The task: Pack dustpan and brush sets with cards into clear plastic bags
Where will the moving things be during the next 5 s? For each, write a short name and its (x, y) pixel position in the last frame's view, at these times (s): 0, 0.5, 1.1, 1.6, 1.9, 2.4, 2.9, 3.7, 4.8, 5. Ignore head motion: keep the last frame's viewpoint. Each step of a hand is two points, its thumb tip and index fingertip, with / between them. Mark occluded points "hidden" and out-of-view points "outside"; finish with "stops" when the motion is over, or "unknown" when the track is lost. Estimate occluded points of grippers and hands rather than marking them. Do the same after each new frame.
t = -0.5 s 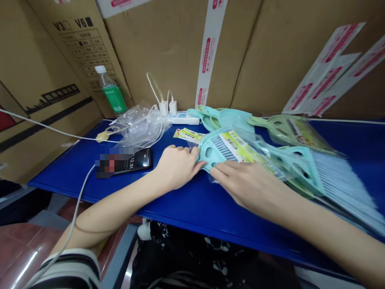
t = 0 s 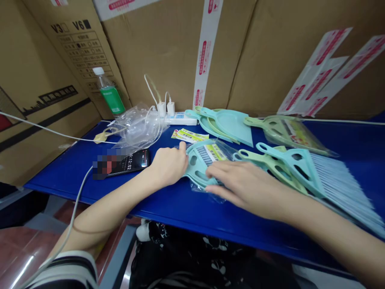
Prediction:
light blue hand brush: (199, 164) (190, 164) (190, 164) (193, 166) (194, 168) (198, 174) (202, 182) (203, 182) (203, 182) (206, 180)
light blue dustpan: (208, 165) (201, 173) (201, 173) (204, 174) (205, 177) (209, 181) (213, 191) (214, 191) (214, 192) (217, 189)
yellow-green label card: (216, 154) (211, 167) (211, 168) (218, 170) (226, 169) (239, 148) (209, 136) (198, 140) stops
clear plastic bag: (215, 163) (217, 172) (215, 173) (217, 176) (219, 179) (225, 184) (230, 198) (230, 198) (231, 198) (231, 195)
left hand: (184, 156)/(178, 151) (176, 152)/(170, 152) (175, 152)/(170, 152) (177, 153)/(171, 154) (177, 153)/(171, 154) (177, 158)/(174, 160) (182, 162)/(179, 164) (181, 162)/(180, 164) (184, 161)/(180, 159) (187, 154)/(180, 155)
right hand: (206, 183)/(214, 185) (232, 161)/(226, 163) (215, 165)/(226, 171) (216, 171)/(229, 173) (230, 164)/(238, 168) (245, 139)/(239, 139) (222, 132)/(208, 126) (228, 146)/(228, 151) (230, 163)/(230, 165) (235, 162)/(239, 171)

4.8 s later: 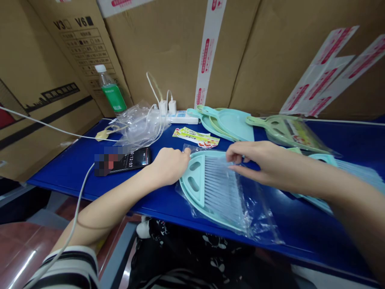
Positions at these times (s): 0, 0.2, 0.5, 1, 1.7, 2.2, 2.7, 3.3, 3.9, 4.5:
light blue hand brush: (203, 181) (207, 179) (200, 153) (203, 151) (218, 128) (233, 119) (208, 160) (214, 170) (209, 163) (264, 139)
light blue dustpan: (214, 190) (217, 188) (210, 159) (213, 156) (226, 137) (242, 124) (220, 165) (223, 177) (208, 175) (213, 153)
clear plastic bag: (232, 197) (231, 194) (219, 163) (222, 160) (234, 141) (143, 56) (137, 124) stops
left hand: (184, 159)/(181, 158) (187, 153)/(181, 153) (178, 134)/(175, 139) (179, 135)/(178, 138) (201, 149)/(217, 146) (120, 82)/(136, 83) (154, 128)/(154, 134) (192, 183)/(179, 174) (188, 176)/(180, 171) (184, 153)/(183, 147)
right hand: (231, 162)/(231, 164) (236, 161)/(240, 170) (228, 143)/(216, 143) (219, 144)/(213, 132) (234, 131)/(235, 121) (253, 119)/(243, 108) (223, 145)/(212, 138) (224, 156)/(225, 160) (205, 196)/(211, 191) (248, 141)/(260, 153)

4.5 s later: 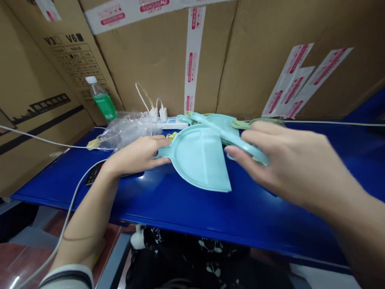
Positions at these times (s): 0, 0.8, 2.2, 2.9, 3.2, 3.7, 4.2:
light blue hand brush: (241, 143) (316, 126) (282, 147) (297, 153) (308, 147) (325, 137) (330, 137)
light blue dustpan: (202, 157) (223, 126) (232, 129) (230, 128) (226, 126) (236, 129) (236, 129)
left hand: (174, 159)/(173, 153) (200, 121)/(204, 114) (204, 120)/(216, 122) (208, 118)/(214, 120) (205, 116)/(214, 117) (284, 157)/(289, 155) (292, 155)/(287, 152)
right hand: (226, 145)/(240, 156) (314, 108)/(318, 130) (278, 156)/(298, 162) (296, 164)/(298, 155) unknown

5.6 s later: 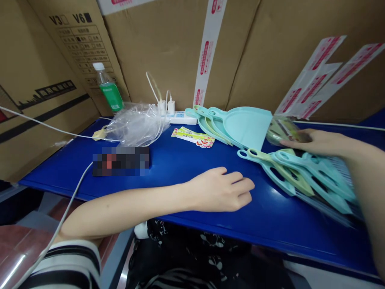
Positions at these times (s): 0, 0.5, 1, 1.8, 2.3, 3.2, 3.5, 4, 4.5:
green brush with grey bristles: (278, 128) (278, 128) (280, 127) (306, 122) (300, 116) (288, 105) (235, 122) (203, 156) (198, 174)
light green dustpan: (283, 133) (283, 133) (286, 131) (327, 119) (322, 114) (311, 101) (250, 127) (213, 158) (210, 181)
yellow-green label card: (289, 128) (289, 128) hidden hidden hidden hidden (255, 121) (218, 150) (215, 178)
clear plastic bag: (289, 130) (289, 130) (288, 125) (347, 126) (344, 122) (338, 112) (269, 127) (215, 164) (223, 184)
left hand: (243, 188)/(235, 192) (239, 188)/(231, 192) (236, 187)/(231, 189) (228, 159)/(231, 157) (229, 139)/(225, 142) (232, 139)/(226, 136) (205, 141)/(206, 126) (193, 171)/(194, 149) (182, 178)/(189, 158)

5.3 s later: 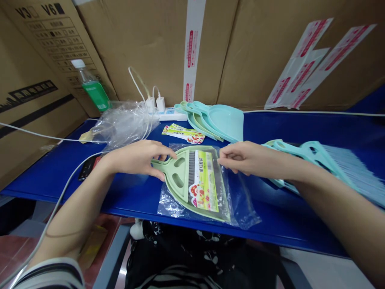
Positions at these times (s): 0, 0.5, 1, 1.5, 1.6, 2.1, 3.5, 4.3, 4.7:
green brush with grey bristles: (186, 175) (185, 170) (186, 176) (193, 188) (193, 189) (193, 187) (192, 140) (197, 133) (210, 118)
light green dustpan: (197, 184) (196, 177) (198, 183) (205, 198) (205, 198) (206, 195) (204, 146) (209, 139) (221, 124)
yellow-green label card: (205, 181) (202, 172) (225, 146) (192, 138) (185, 136) stops
clear plastic bag: (211, 186) (204, 179) (212, 186) (217, 203) (217, 204) (217, 199) (209, 150) (210, 141) (140, 104)
left hand: (166, 180)/(176, 162) (166, 179)/(176, 163) (165, 179)/(181, 157) (171, 189)/(186, 175) (171, 189)/(187, 177) (170, 189)/(183, 177) (165, 142)/(179, 127) (169, 141)/(184, 140) (115, 101)/(134, 97)
right hand: (213, 164)/(231, 169) (205, 168)/(197, 145) (231, 140)/(217, 131) (201, 130)/(190, 133) (193, 131)/(183, 135) (205, 134)/(198, 140) (215, 141)/(214, 115) (218, 131)/(214, 112) (228, 122)/(228, 100)

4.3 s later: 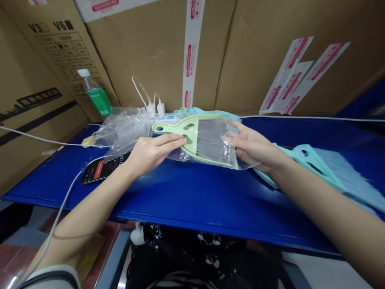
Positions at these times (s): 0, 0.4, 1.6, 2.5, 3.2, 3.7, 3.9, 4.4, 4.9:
green brush with grey bristles: (197, 137) (209, 123) (193, 163) (194, 161) (198, 166) (202, 167) (205, 157) (286, 102) (288, 136)
light green dustpan: (208, 143) (219, 129) (205, 169) (203, 150) (207, 149) (210, 145) (197, 133) (221, 122) (230, 123)
clear plastic bag: (209, 144) (145, 112) (128, 126) (132, 126) (127, 124) stops
left hand: (171, 145)/(185, 144) (122, 108)/(139, 104) (135, 143)/(139, 149) (124, 126)/(135, 127) (178, 168)/(177, 159) (178, 170)/(175, 163) (173, 149)/(168, 142) (197, 114)/(192, 110) (209, 113)/(212, 110)
right hand: (216, 136)/(212, 117) (226, 128)/(225, 106) (212, 161)/(208, 134) (188, 187)/(188, 177) (197, 194)/(200, 185) (203, 197)/(211, 193) (207, 173)/(220, 185) (275, 110)/(273, 130) (279, 138)/(295, 151)

